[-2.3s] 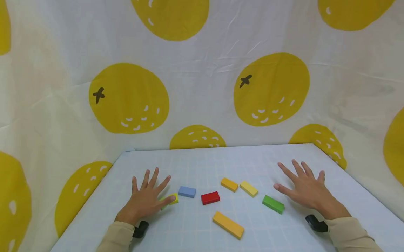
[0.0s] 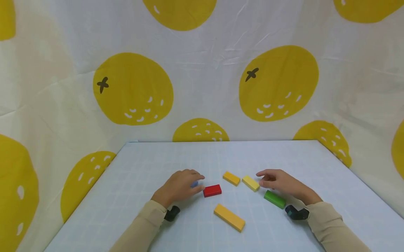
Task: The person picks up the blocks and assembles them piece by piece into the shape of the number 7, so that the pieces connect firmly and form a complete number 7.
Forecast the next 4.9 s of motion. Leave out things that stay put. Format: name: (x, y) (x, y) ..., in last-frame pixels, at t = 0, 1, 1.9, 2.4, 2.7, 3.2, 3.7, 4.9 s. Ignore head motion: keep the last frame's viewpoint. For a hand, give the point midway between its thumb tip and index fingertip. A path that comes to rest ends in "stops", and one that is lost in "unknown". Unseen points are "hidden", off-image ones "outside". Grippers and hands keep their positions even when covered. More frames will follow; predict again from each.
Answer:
left hand: (203, 186) (211, 190) (213, 192) stops
right hand: (258, 182) (259, 179) (247, 181) (231, 201) (227, 207) (221, 210) (217, 212) (220, 210)

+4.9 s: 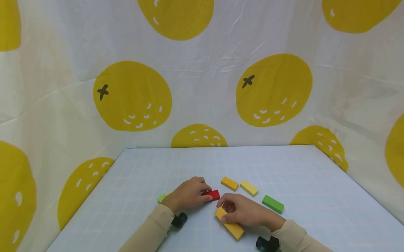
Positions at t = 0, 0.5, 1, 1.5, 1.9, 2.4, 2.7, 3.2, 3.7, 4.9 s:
long yellow-orange block: (229, 223) (227, 217) (220, 213) (214, 214) (211, 216) (209, 218) (208, 219) (208, 220) (208, 220) (205, 218)
red block: (211, 195) (211, 195) (211, 195) (211, 195) (211, 195) (211, 195) (211, 193) (211, 193) (210, 193) (206, 184)
left hand: (211, 199) (211, 198) (211, 198) (210, 197) (211, 198) (210, 198) (210, 199) (210, 199) (211, 198) (206, 185)
right hand: (219, 215) (219, 207) (214, 202) (212, 203) (210, 203) (209, 206) (209, 208) (209, 210) (209, 210) (205, 208)

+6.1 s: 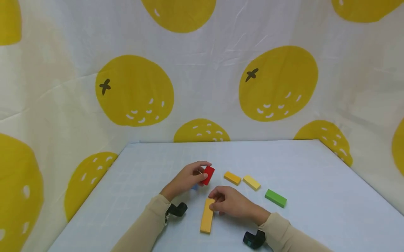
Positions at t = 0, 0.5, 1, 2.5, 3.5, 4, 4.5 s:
red block: (207, 176) (207, 174) (206, 174) (209, 179) (211, 189) stops
left hand: (209, 172) (208, 170) (208, 170) (209, 175) (211, 184) stops
right hand: (208, 206) (209, 207) (211, 206) (221, 197) (258, 176) (267, 177) (268, 184)

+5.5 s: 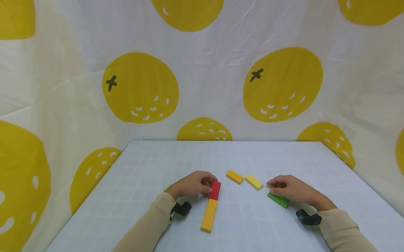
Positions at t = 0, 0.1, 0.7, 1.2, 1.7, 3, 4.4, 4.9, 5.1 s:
green rectangular block: (278, 200) (278, 200) (278, 200) (278, 200) (278, 200) (278, 199) (278, 196) (273, 188) (268, 186)
left hand: (214, 189) (215, 190) (215, 191) (215, 198) (214, 199) (215, 201) (215, 201) (216, 202) (216, 204)
right hand: (269, 190) (270, 191) (269, 191) (269, 191) (269, 191) (270, 194) (271, 192) (268, 181) (265, 178)

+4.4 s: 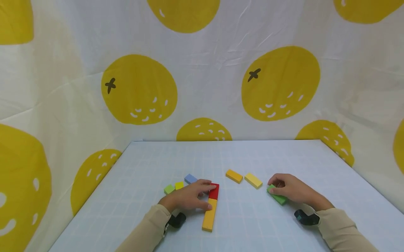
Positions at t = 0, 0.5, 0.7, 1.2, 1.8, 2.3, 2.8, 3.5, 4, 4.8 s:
green rectangular block: (276, 195) (272, 187) (267, 184) (254, 175) (237, 172) (231, 169) (226, 169) (220, 173) stops
left hand: (215, 200) (215, 202) (215, 204) (214, 206) (215, 206) stops
right hand: (269, 191) (267, 180) (264, 177) (253, 168) (237, 168) (232, 165) (228, 165) (222, 169) (220, 170) (220, 172)

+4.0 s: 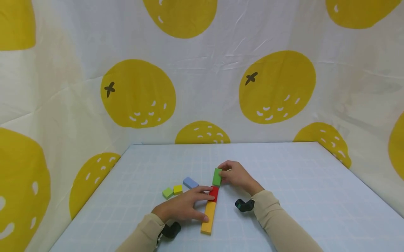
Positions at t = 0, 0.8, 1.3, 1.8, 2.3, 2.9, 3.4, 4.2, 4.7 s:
right hand: (218, 173) (218, 174) (217, 175) (216, 178) (217, 179) (216, 181) (215, 180) (214, 182) (222, 174)

